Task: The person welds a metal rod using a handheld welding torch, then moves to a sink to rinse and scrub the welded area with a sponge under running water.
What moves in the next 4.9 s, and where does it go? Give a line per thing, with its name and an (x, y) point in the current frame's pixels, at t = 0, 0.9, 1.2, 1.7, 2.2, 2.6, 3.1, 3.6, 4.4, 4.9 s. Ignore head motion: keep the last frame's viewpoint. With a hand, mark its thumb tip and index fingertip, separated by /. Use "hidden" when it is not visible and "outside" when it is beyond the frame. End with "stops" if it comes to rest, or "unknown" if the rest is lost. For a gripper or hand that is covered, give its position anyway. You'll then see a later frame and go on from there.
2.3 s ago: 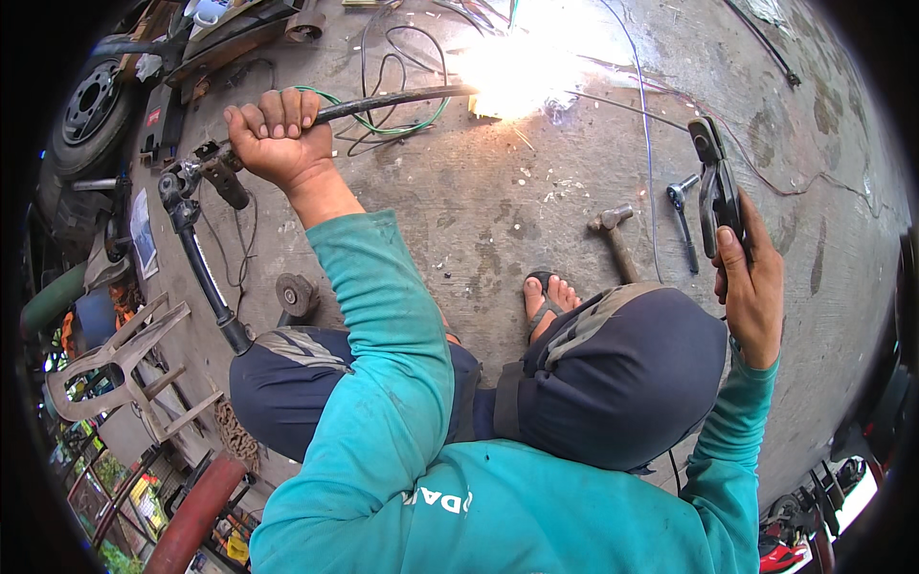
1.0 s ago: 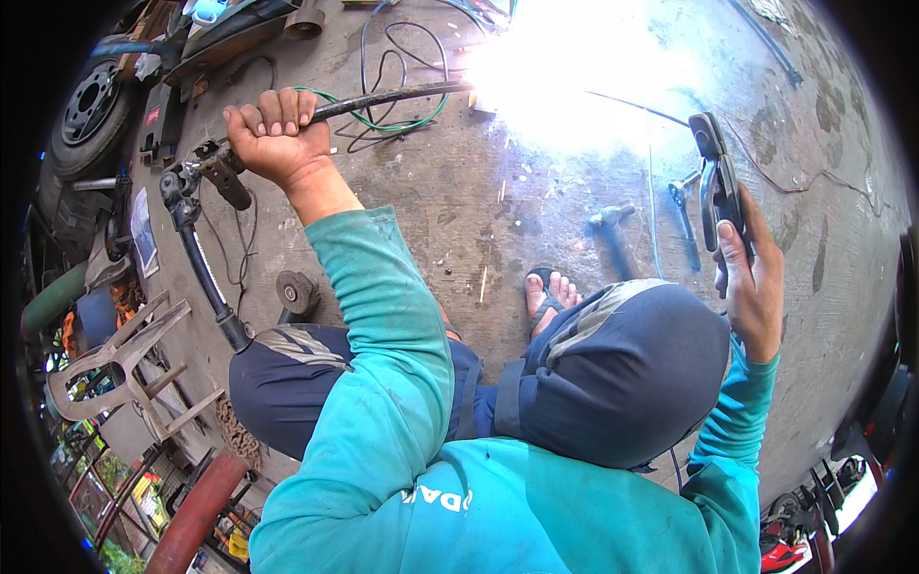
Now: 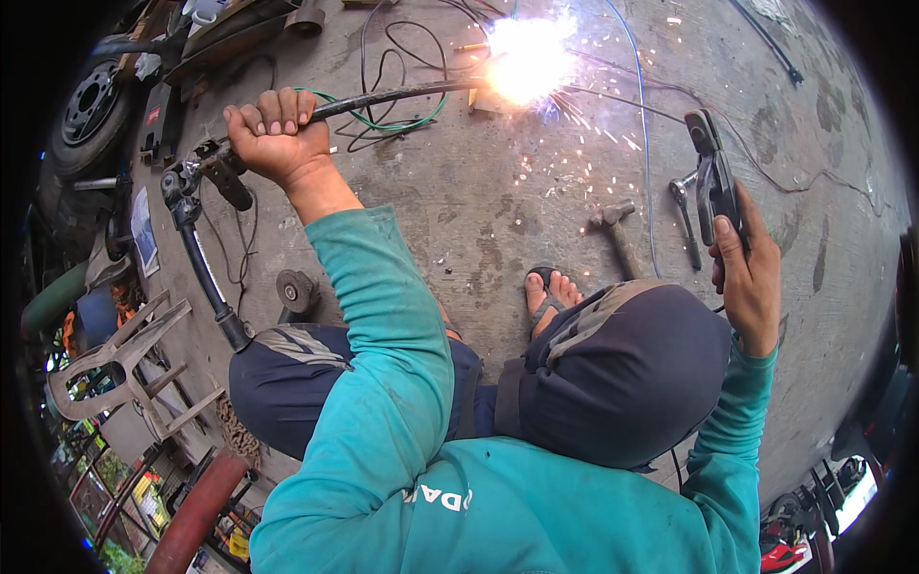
black welding electrode holder: (715, 179) (713, 177) (711, 176) (709, 173) (707, 173) (707, 171) (705, 170) (704, 169) stops
right hand: (723, 217)/(731, 178) (721, 214)/(728, 178) (719, 212)/(727, 176) (717, 211)/(718, 176) (717, 209)/(719, 175) (715, 207)/(721, 172) (713, 205)/(719, 170) (713, 204)/(720, 168) (710, 201)/(712, 168) (708, 199)/(714, 164)

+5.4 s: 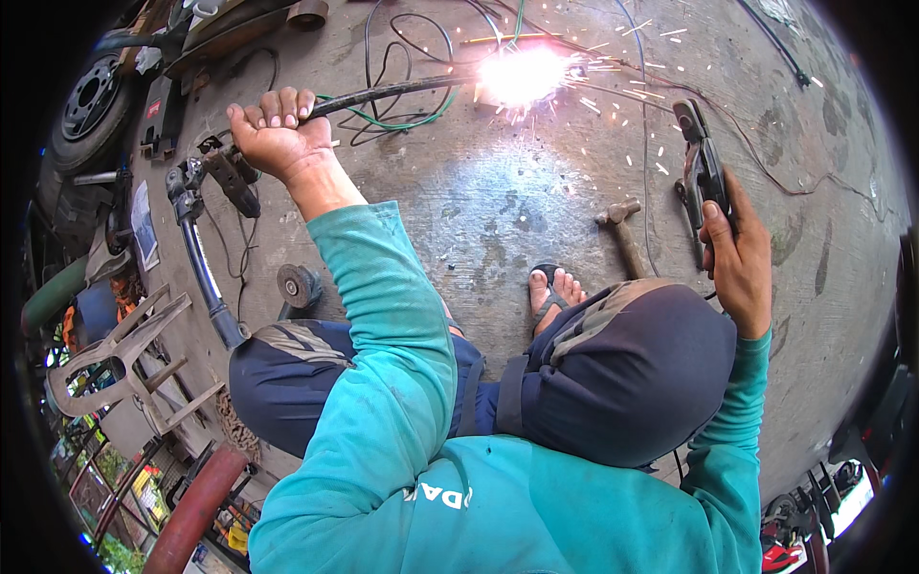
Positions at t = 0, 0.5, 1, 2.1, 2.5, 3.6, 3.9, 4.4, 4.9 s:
metal linkage rod with jointed ends: (353, 99) (336, 77) (342, 46) (346, 86) stops
black welding electrode holder: (704, 166) (761, 175) (757, 184) (699, 175) (693, 171) (691, 172) stops
welding ground clamp with green cable: (231, 178) (195, 161) (183, 122) (210, 183) stops
left hand: (234, 105)/(262, 130) (195, 79)/(236, 76) (212, 13)/(240, 44) (216, 79)/(246, 107) unknown
right hand: (710, 202)/(717, 166) (761, 214)/(760, 189) (757, 228)/(754, 201) (708, 227)/(723, 176) (704, 218)/(714, 173) (698, 213)/(708, 167) unknown

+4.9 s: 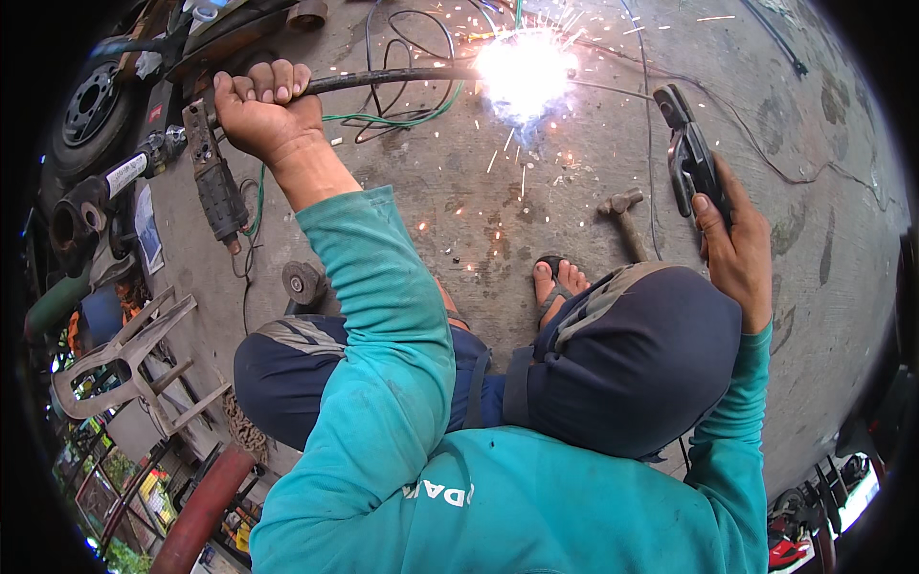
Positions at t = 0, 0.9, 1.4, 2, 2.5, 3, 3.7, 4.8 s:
black welding electrode holder: (691, 154) (688, 153) (686, 151) (682, 149) (681, 150) (679, 149) (719, 142) (707, 162)
welding ground clamp with green cable: (214, 178) (216, 177) (215, 180) (216, 181) (216, 179) (214, 180) (215, 177) (173, 94)
left hand: (227, 73)/(249, 104) (226, 79)/(249, 105) (225, 82)/(249, 108) (226, 83)/(251, 107) (225, 82)/(250, 106) (225, 84)/(249, 110) (217, 90)/(248, 99) (214, 77)/(235, 93)
right hand: (701, 195)/(711, 148) (699, 195)/(706, 152) (698, 191)/(705, 152) (695, 193)/(701, 152) (692, 191)/(700, 146) (690, 190)/(698, 146) (721, 188)/(733, 151) (709, 208)/(724, 171)

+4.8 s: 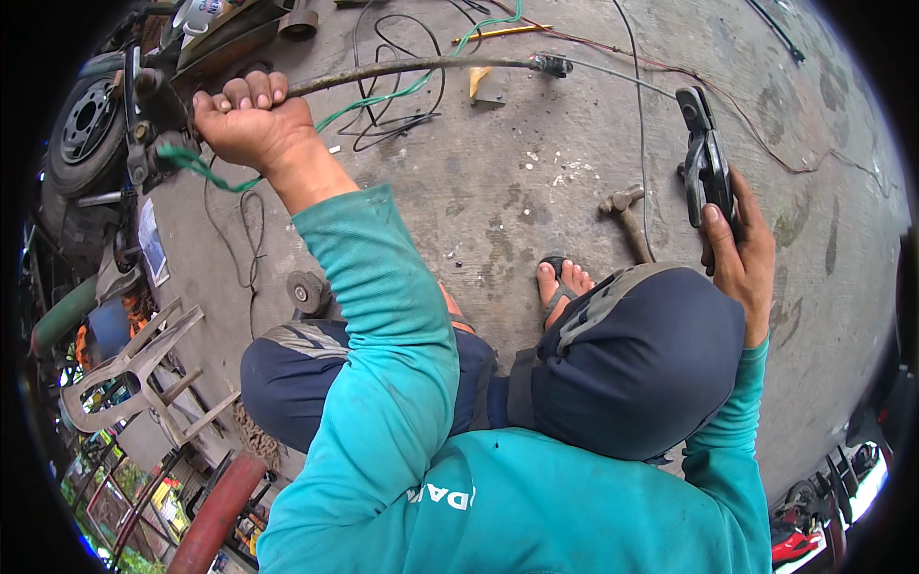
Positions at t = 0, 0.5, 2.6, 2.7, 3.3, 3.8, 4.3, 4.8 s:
metal linkage rod with jointed ends: (342, 77) (345, 96) stops
black welding electrode holder: (707, 158) (701, 160) (681, 151) stops
welding ground clamp with green cable: (165, 115) (199, 203) (207, 221) stops
left hand: (205, 96)/(228, 111) (197, 118)/(237, 139) (190, 128)/(234, 146) stops
right hand: (711, 206)/(725, 166) (709, 210)/(723, 165) (695, 196)/(702, 150) stops

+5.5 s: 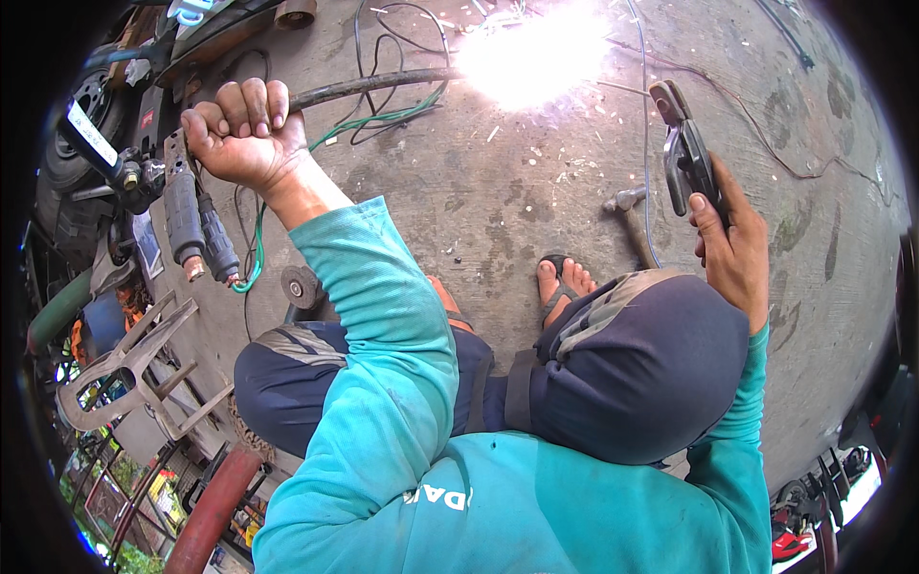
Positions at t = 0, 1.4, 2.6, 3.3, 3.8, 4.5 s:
metal linkage rod with jointed ends: (342, 89) (343, 88) (347, 59) (282, 79) (310, 85) (367, 86)
black welding electrode holder: (686, 151) (851, 224) (714, 48) (701, 44) (731, 35) (731, 35)
welding ground clamp with green cable: (191, 215) (188, 194) (156, 23) (160, 63) (142, 64) outside
left hand: (194, 104)/(226, 141) (195, 112)/(226, 130) (188, 39)/(211, 71) (173, 75)/(211, 95) (192, 59)/(217, 99) outside/(305, 52)
right hand: (698, 194)/(705, 151) (860, 232)/(844, 205) (692, 47)/(715, 61) (676, 30)/(708, 38) unknown

